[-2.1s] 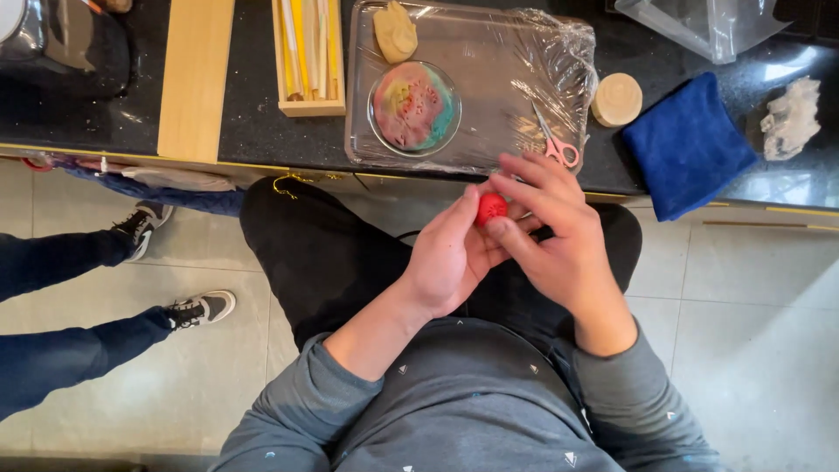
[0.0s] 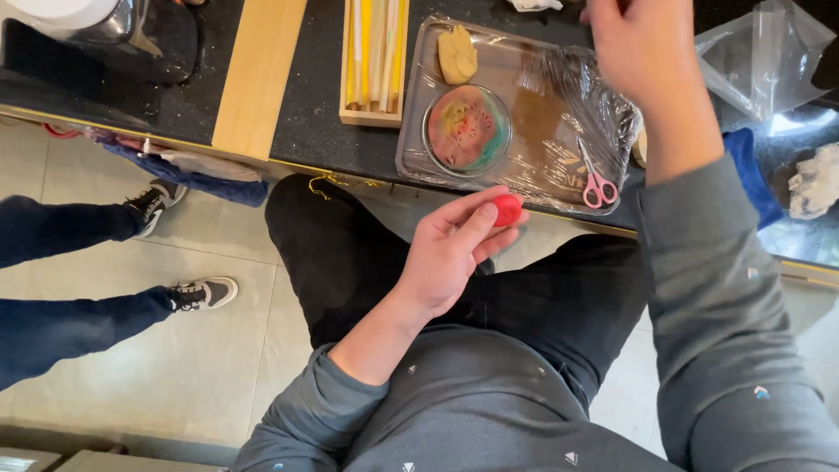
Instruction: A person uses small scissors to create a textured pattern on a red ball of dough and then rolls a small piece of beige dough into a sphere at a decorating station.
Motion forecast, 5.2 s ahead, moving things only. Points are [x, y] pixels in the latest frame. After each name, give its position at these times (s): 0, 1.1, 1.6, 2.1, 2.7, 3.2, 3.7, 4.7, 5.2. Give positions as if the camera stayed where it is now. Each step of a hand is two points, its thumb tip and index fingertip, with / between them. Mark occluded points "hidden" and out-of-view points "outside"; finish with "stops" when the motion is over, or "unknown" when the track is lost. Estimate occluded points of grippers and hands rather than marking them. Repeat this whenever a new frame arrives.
red dough ball: [505, 210] [551, 247] [555, 244] [533, 247] [553, 242] [547, 228] [565, 171] [546, 92] [524, 78]
left hand: [493, 213]/[509, 193] [541, 256]/[539, 213] [539, 276]/[549, 216] [527, 244]/[531, 222] [539, 258]/[535, 216] [520, 250]/[539, 214] [506, 249]/[514, 210] [501, 245]/[510, 216] [502, 247]/[512, 221]
right hand: [594, 17]/[570, 24] [572, 253]/[567, 220] [550, 250]/[562, 227] [563, 264]/[571, 215] [563, 247]/[570, 215] [551, 231]/[572, 192] [563, 182]/[572, 148] [559, 91]/[556, 68] [527, 82]/[526, 69]

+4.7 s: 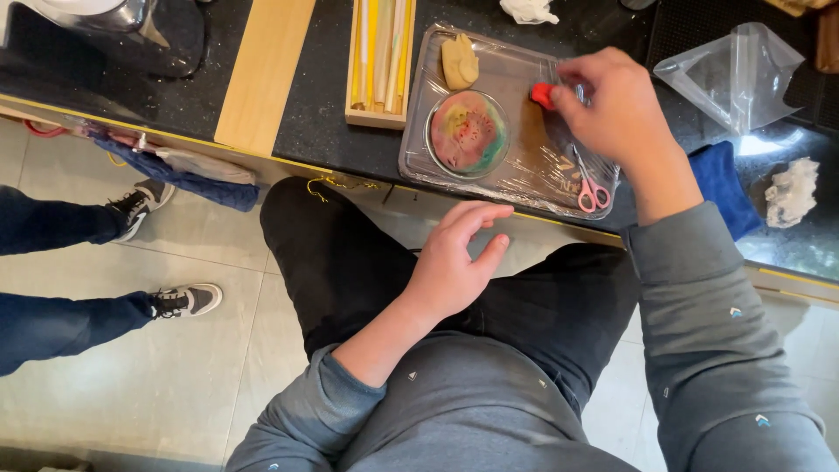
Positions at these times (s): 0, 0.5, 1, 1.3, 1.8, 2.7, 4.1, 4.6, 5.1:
red dough ball: [544, 96] [524, 81] [548, 144] [544, 159] [509, 75] [540, 112] [554, 224] [568, 217] [563, 229]
left hand: [501, 240]/[511, 212] [503, 243]/[512, 217] [506, 242]/[518, 218] [502, 242]/[511, 219] [503, 244]/[515, 223] [499, 238]/[509, 216] [542, 221]/[547, 197] [547, 239]/[551, 200] [543, 242]/[569, 219]
right hand: [556, 95]/[554, 74] [526, 85]/[525, 72] [542, 146]/[534, 125] [542, 177]/[538, 144] [517, 83]/[503, 63] [542, 131]/[546, 112] [564, 232]/[559, 205] [563, 215]/[555, 195] [558, 234]/[569, 207]

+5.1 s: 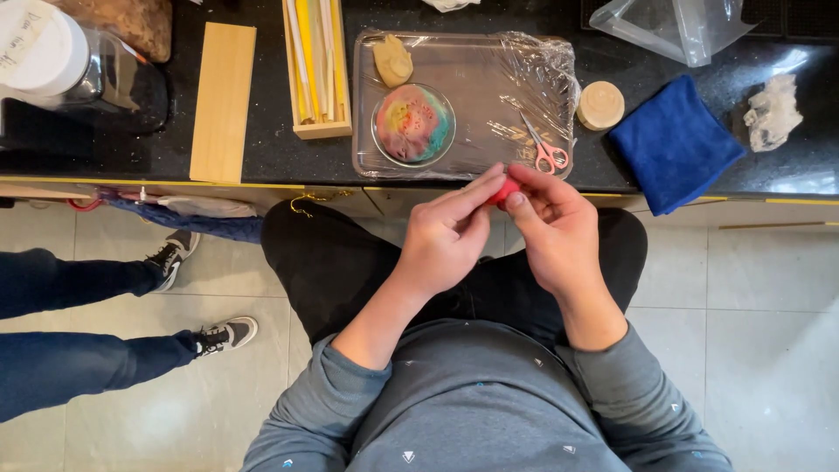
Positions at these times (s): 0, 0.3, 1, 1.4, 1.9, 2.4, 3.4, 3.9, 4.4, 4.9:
red dough ball: [506, 191] [494, 189] [545, 140] [494, 55] stops
large beige dough lump: [392, 62] [392, 62] [392, 62] [392, 52] [402, 58] [379, 15] [481, 94] [395, 55] [404, 49] [393, 47]
small beige dough piece: hidden hidden hidden hidden hidden [477, 24] [507, 79] [512, 96] [478, 123] [504, 109]
left hand: [493, 209]/[505, 180] [486, 192]/[483, 164] [485, 212]/[474, 148] [409, 59]/[390, 56] [395, 38]/[393, 41] [358, 11]/outside [478, 117]/[486, 75] [393, 67]/[406, 39] [407, 51]/[400, 8] [395, 63]/[398, 27]
right hand: [512, 199]/[519, 171] [503, 191]/[505, 172] [553, 136]/[531, 127] [507, 70]/[488, 50] [408, 82]/[414, 81] [481, 21]/[469, 9] [507, 75]/[502, 73] [514, 96]/[514, 85] [480, 134]/[474, 110] [511, 101]/[500, 101]

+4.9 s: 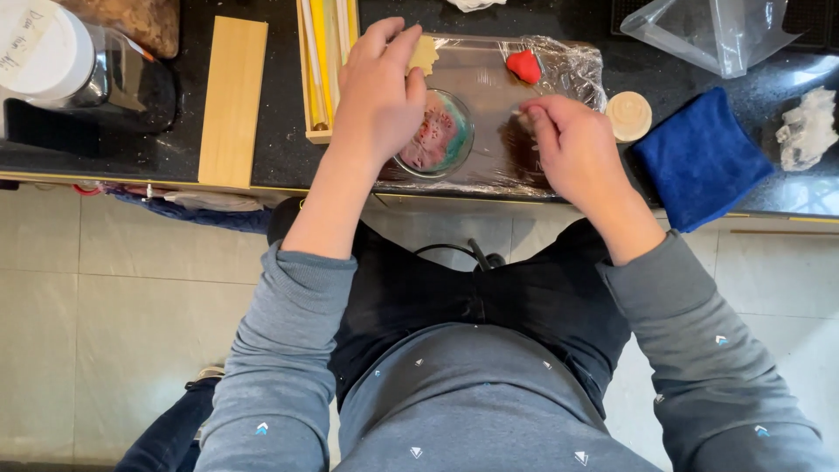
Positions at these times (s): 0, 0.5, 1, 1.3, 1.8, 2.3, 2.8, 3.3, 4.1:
large beige dough lump: [418, 55] [418, 55] [418, 55] [417, 55] [438, 59] [513, 99] [416, 63] [410, 67] [410, 67]
small beige dough piece: [526, 119] [500, 138] [497, 134] [514, 119] [530, 110] [532, 107] [531, 119] [501, 123] [519, 150]
left hand: [413, 68]/[418, 29] [458, 134]/[473, 109] [430, 143]/[435, 118] [409, 74]/[412, 40] [444, 70]/[446, 55] [506, 111]/[510, 94] [411, 56]/[410, 32] [431, 102]/[427, 74] [514, 158]/[515, 135]
right hand: [534, 112]/[522, 109] [515, 124]/[509, 119] [505, 138]/[497, 124] [534, 112]/[507, 103] [520, 125]/[522, 90] [543, 88]/[535, 82] [536, 122]/[524, 100] [515, 131]/[496, 117] [539, 141]/[524, 140]

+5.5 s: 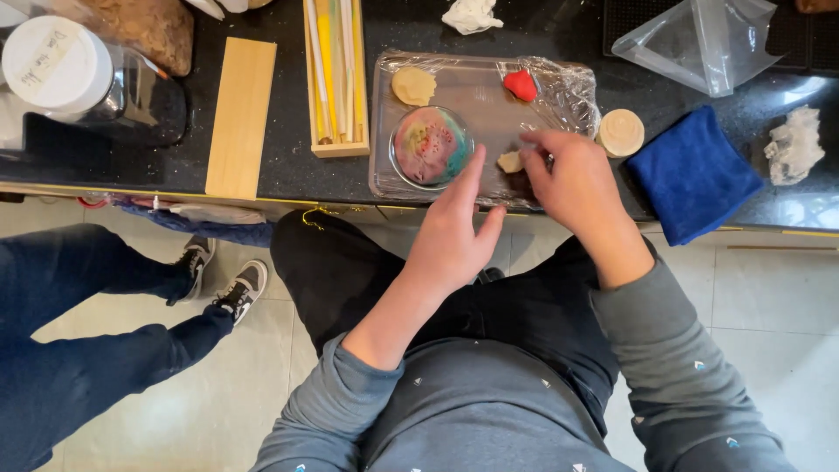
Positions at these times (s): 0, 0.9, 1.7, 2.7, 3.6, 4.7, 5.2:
small beige dough piece: [510, 161] [461, 98] [532, 139] [505, 145] [496, 122] [525, 156] [517, 168]
left hand: [498, 208]/[482, 147] [404, 236]/[407, 212] [427, 240]/[429, 220] [434, 238]/[439, 221] [428, 245]/[433, 228] [523, 168]/[517, 136] [509, 182]/[519, 149]
right hand: [524, 152]/[520, 136] [490, 97]/[457, 96] [536, 129]/[530, 114] [515, 154]/[516, 139] [509, 125]/[500, 123] [548, 162]/[548, 142] [524, 171]/[526, 157]

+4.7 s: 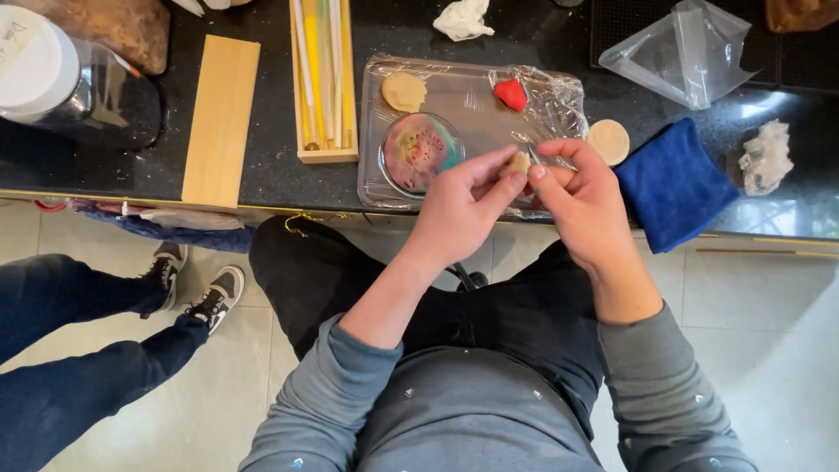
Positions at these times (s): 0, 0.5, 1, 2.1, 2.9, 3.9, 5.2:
small beige dough piece: [516, 165] [509, 177] [455, 204] [454, 206] [446, 206] [474, 204] [482, 217]
small pink scissors: [546, 187] [546, 187] [546, 187] [546, 187] [546, 187] [552, 184] [567, 196]
left hand: [516, 178]/[509, 145] [500, 191]/[511, 158] [453, 203]/[457, 185] [446, 218]/[446, 195] [451, 212]/[443, 192] [474, 215]/[467, 192] [487, 227]/[479, 187]
right hand: [539, 172]/[538, 152] [515, 180]/[517, 166] [504, 199]/[498, 180] [483, 23]/[487, 26] [488, 29]/[493, 33] [553, 203]/[568, 188] [489, 220]/[498, 207]

